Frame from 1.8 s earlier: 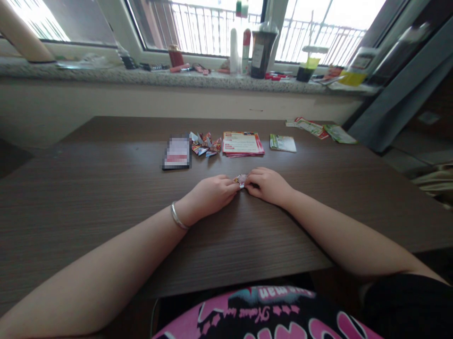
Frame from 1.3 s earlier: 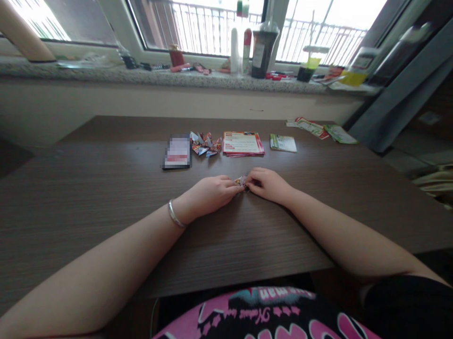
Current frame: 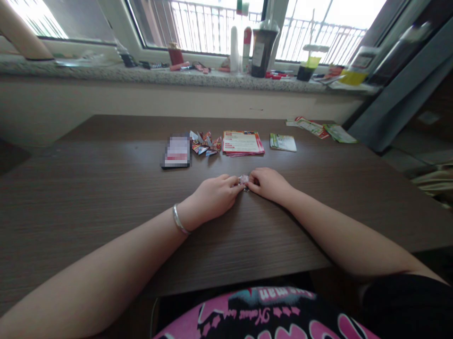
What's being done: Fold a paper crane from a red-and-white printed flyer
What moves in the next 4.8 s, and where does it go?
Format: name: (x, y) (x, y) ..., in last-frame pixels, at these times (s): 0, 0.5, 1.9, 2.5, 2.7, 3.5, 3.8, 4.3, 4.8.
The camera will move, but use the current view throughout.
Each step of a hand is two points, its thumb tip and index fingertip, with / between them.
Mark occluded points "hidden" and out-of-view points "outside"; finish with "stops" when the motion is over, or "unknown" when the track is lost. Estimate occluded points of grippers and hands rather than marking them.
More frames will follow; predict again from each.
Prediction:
folded red-and-white flyer paper: (243, 182) (244, 183) (245, 182) (242, 191) stops
left hand: (236, 195)/(244, 188) (235, 193)/(241, 190) (234, 192)/(245, 187) (236, 190)/(237, 189) (237, 190)/(239, 187) (238, 193)/(239, 189) (237, 193)/(242, 189) (235, 188)/(234, 191) (238, 196)/(235, 191)
right hand: (247, 184)/(252, 186) (246, 184)/(255, 186) (248, 183)/(249, 177) (249, 189)/(251, 190) (248, 189)/(246, 186) (251, 194)/(243, 190) (248, 195)/(243, 193) (245, 192)/(239, 188) (246, 189)/(243, 186)

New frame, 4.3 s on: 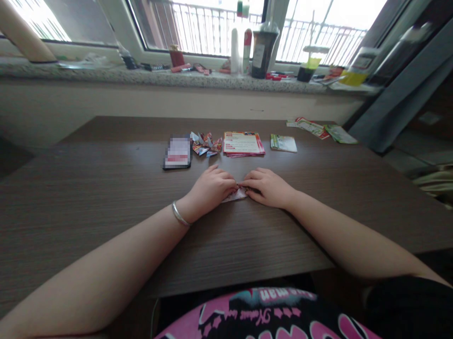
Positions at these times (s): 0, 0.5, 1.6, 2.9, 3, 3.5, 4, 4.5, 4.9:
folded red-and-white flyer paper: (239, 192) (241, 191) (241, 186) (240, 183) (239, 183) (240, 183) stops
right hand: (246, 192)/(239, 188) (247, 190)/(244, 186) (245, 192)/(244, 191) (242, 192)/(244, 191) (241, 192)/(244, 190) (243, 189)/(244, 190) (245, 188)/(248, 190) (246, 187)/(250, 190) (244, 189)/(246, 192)

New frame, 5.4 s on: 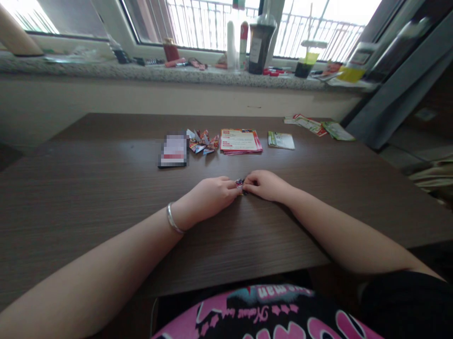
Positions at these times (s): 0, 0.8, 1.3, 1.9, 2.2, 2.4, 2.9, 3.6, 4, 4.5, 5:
left hand: (235, 196)/(240, 194) (235, 194)/(240, 191) (236, 193)/(239, 191) (229, 196)/(236, 193) (230, 196)/(237, 193) (231, 195)/(237, 192) (227, 195)/(234, 195) (237, 192)/(236, 180) (235, 191)/(240, 170) (234, 190)/(239, 161) (232, 188)/(239, 167)
right hand: (243, 187)/(247, 191) (246, 186)/(252, 190) (246, 186)/(255, 188) (252, 188)/(254, 187) (249, 184)/(255, 189) (247, 187)/(253, 186) (251, 188)/(252, 183) (244, 183)/(242, 177) (245, 179)/(243, 179) (247, 181)/(246, 180) (248, 184)/(246, 182)

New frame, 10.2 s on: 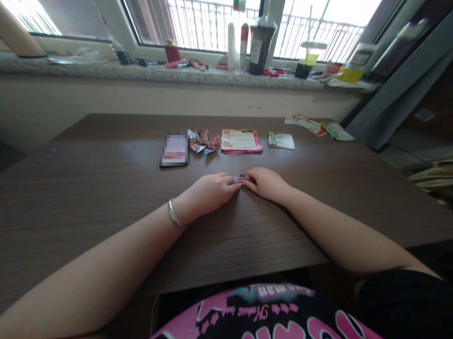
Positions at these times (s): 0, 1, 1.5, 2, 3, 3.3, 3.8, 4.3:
folded red-and-white flyer paper: (239, 180) (239, 180) (239, 181) (239, 182) (243, 186) (239, 189) stops
right hand: (242, 183)/(247, 184) (246, 182)/(246, 182) (249, 183)/(247, 182) (248, 183)/(247, 184) (253, 176)/(249, 175) (247, 184)/(244, 185) (244, 186)/(243, 186) (243, 189)/(242, 184)

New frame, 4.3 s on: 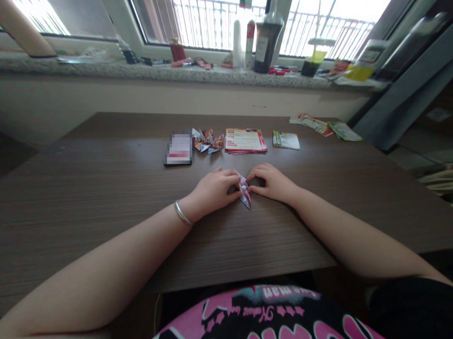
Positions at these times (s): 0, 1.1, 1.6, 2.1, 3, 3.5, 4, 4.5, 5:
left hand: (242, 193)/(241, 190) (242, 190)/(242, 187) (241, 189)/(236, 189) (239, 189)/(239, 190) (233, 189)/(242, 188) (235, 190)/(240, 188) (236, 191)/(239, 190) (239, 192)/(243, 188) (240, 191)/(242, 188)
right hand: (248, 189)/(247, 184) (248, 192)/(244, 187) (246, 191)/(249, 189) (247, 187)/(248, 188) (250, 182)/(255, 186) (249, 183)/(253, 185) (252, 184)/(250, 184) (252, 185)/(250, 186) (256, 185)/(252, 186)

